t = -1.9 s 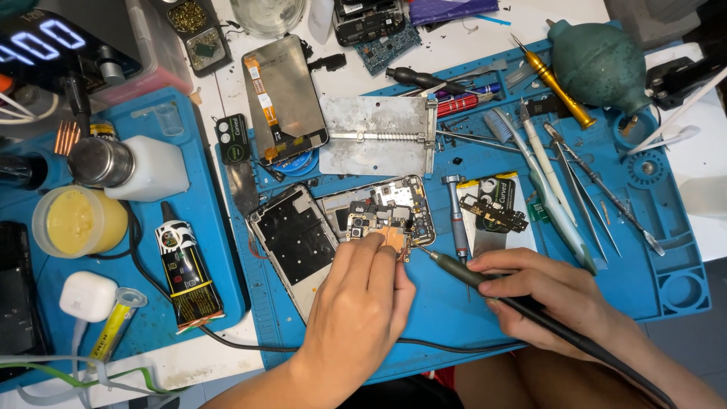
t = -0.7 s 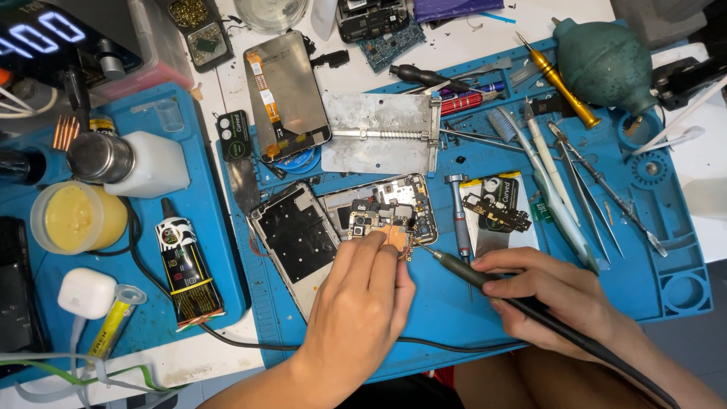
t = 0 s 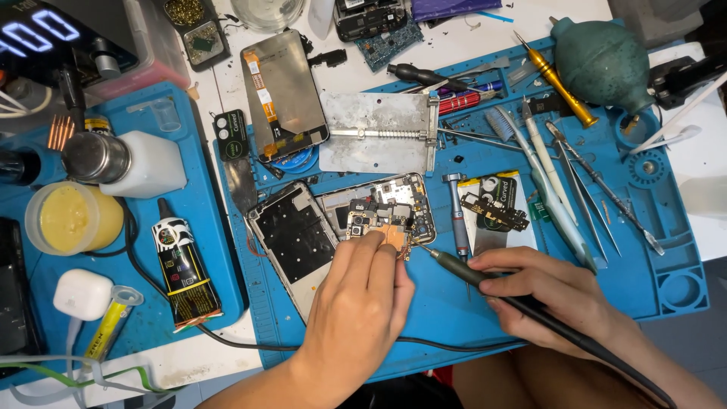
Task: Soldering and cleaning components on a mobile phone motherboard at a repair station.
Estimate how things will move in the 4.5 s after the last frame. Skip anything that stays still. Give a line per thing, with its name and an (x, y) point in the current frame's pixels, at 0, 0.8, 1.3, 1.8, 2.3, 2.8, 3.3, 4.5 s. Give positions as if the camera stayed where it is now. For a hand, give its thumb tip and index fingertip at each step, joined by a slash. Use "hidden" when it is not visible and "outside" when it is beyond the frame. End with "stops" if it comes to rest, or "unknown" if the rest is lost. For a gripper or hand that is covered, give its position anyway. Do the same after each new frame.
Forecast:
green-handled soldering iron: (463, 272) (463, 270) (464, 270) (465, 270) (465, 271) (475, 275) (507, 257) (543, 200)
phone motherboard with copper foil: (379, 228) (379, 228) (378, 228) (379, 228) (379, 228) (379, 230) (368, 240) (375, 239)
small round pale green tool: hidden hidden hidden hidden hidden hidden (248, 231) (233, 197)
left hand: (401, 263)/(394, 257) (403, 261)/(394, 247) (404, 261)/(393, 248) (405, 262)/(394, 248) (405, 265)/(394, 249) (403, 271)/(393, 254) (265, 215)/(234, 207) (375, 260)/(385, 214)
right hand: (492, 304)/(484, 289) (491, 301)/(486, 290) (492, 300)/(484, 289) (489, 299)/(485, 287) (491, 301)/(485, 290) (504, 302)/(501, 291) (535, 283)/(533, 264) (560, 244)/(567, 216)

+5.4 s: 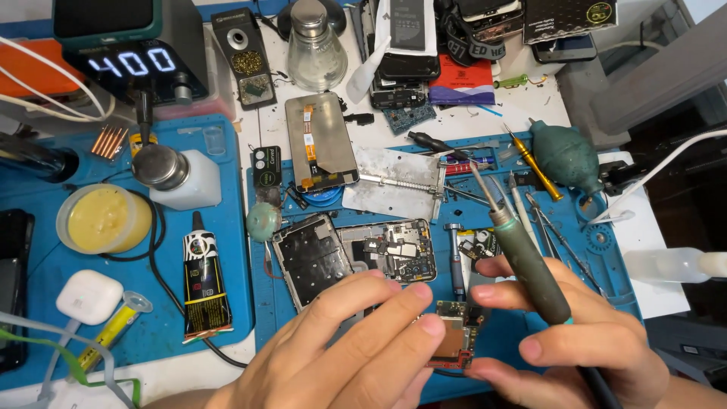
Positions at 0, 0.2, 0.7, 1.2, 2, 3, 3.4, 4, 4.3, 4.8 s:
green-handled soldering iron: (532, 270) (527, 267) (521, 261) (510, 244) (234, 41) (227, 45) (238, 52) stops
phone motherboard with copper foil: (445, 335) (443, 332) (441, 329) (368, 319) (171, 374) (193, 375) (174, 376) outside outside (188, 395)
left hand: (426, 361)/(425, 320) (421, 360)/(428, 311) (426, 365)/(426, 308) (377, 348)/(361, 291) (221, 371)/(163, 340) (243, 384)/(181, 347) (218, 392)/(150, 348) outside/(135, 391) outside/(109, 398) (230, 394)/(157, 356)
right hand: (481, 373)/(533, 346) (481, 373)/(531, 343) (482, 372)/(527, 335) (505, 336)/(513, 307) (250, 49)/(244, 36) (260, 71)/(218, 39) (379, 224)/(389, 218) (417, 315)/(387, 306) (386, 351)/(363, 339) outside

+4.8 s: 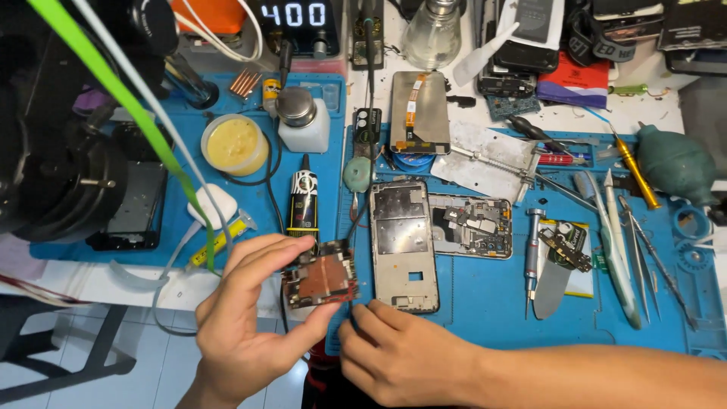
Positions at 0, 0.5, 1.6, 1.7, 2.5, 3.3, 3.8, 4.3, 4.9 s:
phone motherboard with copper foil: (319, 276) (499, 223) (454, 207) (456, 210) (471, 221) (485, 269) (478, 276) stops
clear needle-tip squeeze bottle: outside outside outside outside outside outside (596, 317) (594, 311) (592, 311)
green and white toothbrush: hidden (645, 238) (616, 214) (614, 216) (603, 241) stops
left hand: (335, 294)/(294, 244) (497, 243)/(522, 200) (458, 221)/(468, 187) (459, 225)/(469, 194) (470, 242)/(480, 202) (479, 290)/(498, 254) (475, 298)/(489, 266) stops
right hand: (345, 362)/(349, 346) (380, 376)/(363, 355) (627, 254)/(636, 214) (624, 257)/(627, 212) (609, 267)/(633, 231) outside (596, 337)/(600, 303) (590, 333)/(595, 297) (589, 336)/(593, 297)

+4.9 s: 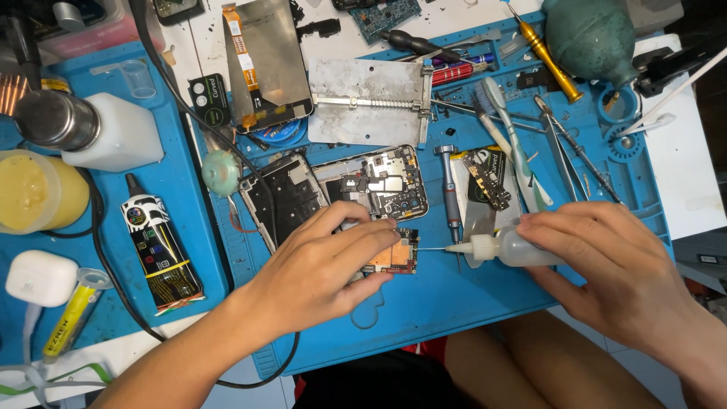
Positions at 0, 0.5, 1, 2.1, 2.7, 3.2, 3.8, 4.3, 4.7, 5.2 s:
phone motherboard with copper foil: (390, 252) (390, 253) (400, 265) (402, 277) (390, 262) stops
clear needle-tip squeeze bottle: (523, 245) (588, 229) outside (682, 166) stops
green and white toothbrush: (517, 152) (517, 152) (517, 152) (543, 166) (500, 265) (489, 257) (488, 269) (486, 272) (487, 273) (486, 267)
left hand: (394, 275)/(395, 241) (393, 276)/(396, 241) (400, 291)/(409, 249) (399, 297)/(412, 261) (387, 290)/(380, 269) (387, 284)/(377, 269) (389, 285)/(378, 268) (388, 285)/(380, 264) stops
right hand: (527, 270)/(521, 229) (564, 252)/(591, 201) (704, 174)/outside (559, 201)/(565, 170) (554, 294)/(521, 265) (544, 283)/(510, 259) (545, 296)/(508, 266) (547, 299)/(507, 272) (549, 300)/(509, 272) (544, 296)/(506, 267)

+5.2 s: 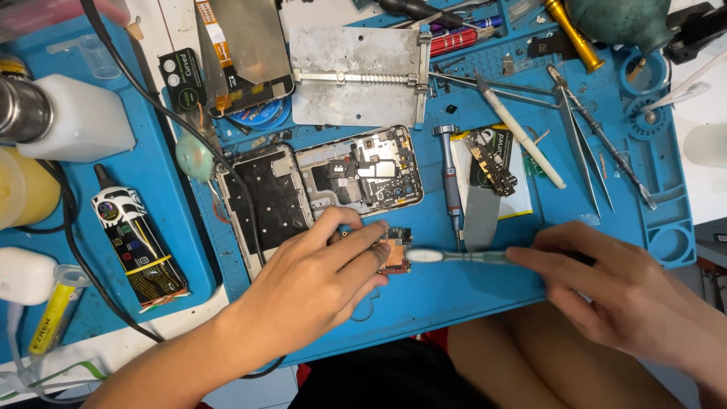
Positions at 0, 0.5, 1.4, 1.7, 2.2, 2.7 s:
phone motherboard with copper foil: (385, 251) (385, 251) (345, 219) (318, 206) (319, 221) (313, 203)
green and white toothbrush: (491, 257) (493, 253) (561, 120) (551, 116) (494, 138) (494, 138)
left hand: (384, 278)/(379, 253) (385, 276)/(378, 253) (366, 237)/(331, 202) (342, 224)/(307, 191) (346, 241)/(317, 205) (324, 219)/(299, 186)
right hand: (554, 287)/(512, 256) (557, 287)/(517, 254) (574, 174)/(574, 140) (547, 157)/(556, 127) (437, 151)/(430, 111) (414, 195)/(391, 135)

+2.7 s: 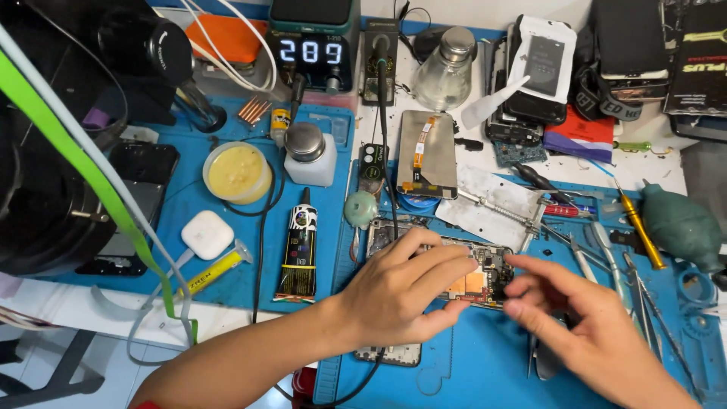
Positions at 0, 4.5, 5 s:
phone motherboard with copper foil: (469, 281) (517, 344) (516, 342)
left hand: (466, 295)/(472, 267) (388, 85)/(407, 53) unknown
right hand: (513, 308)/(503, 260) (527, 377)/(544, 328) (526, 373)/(544, 326)

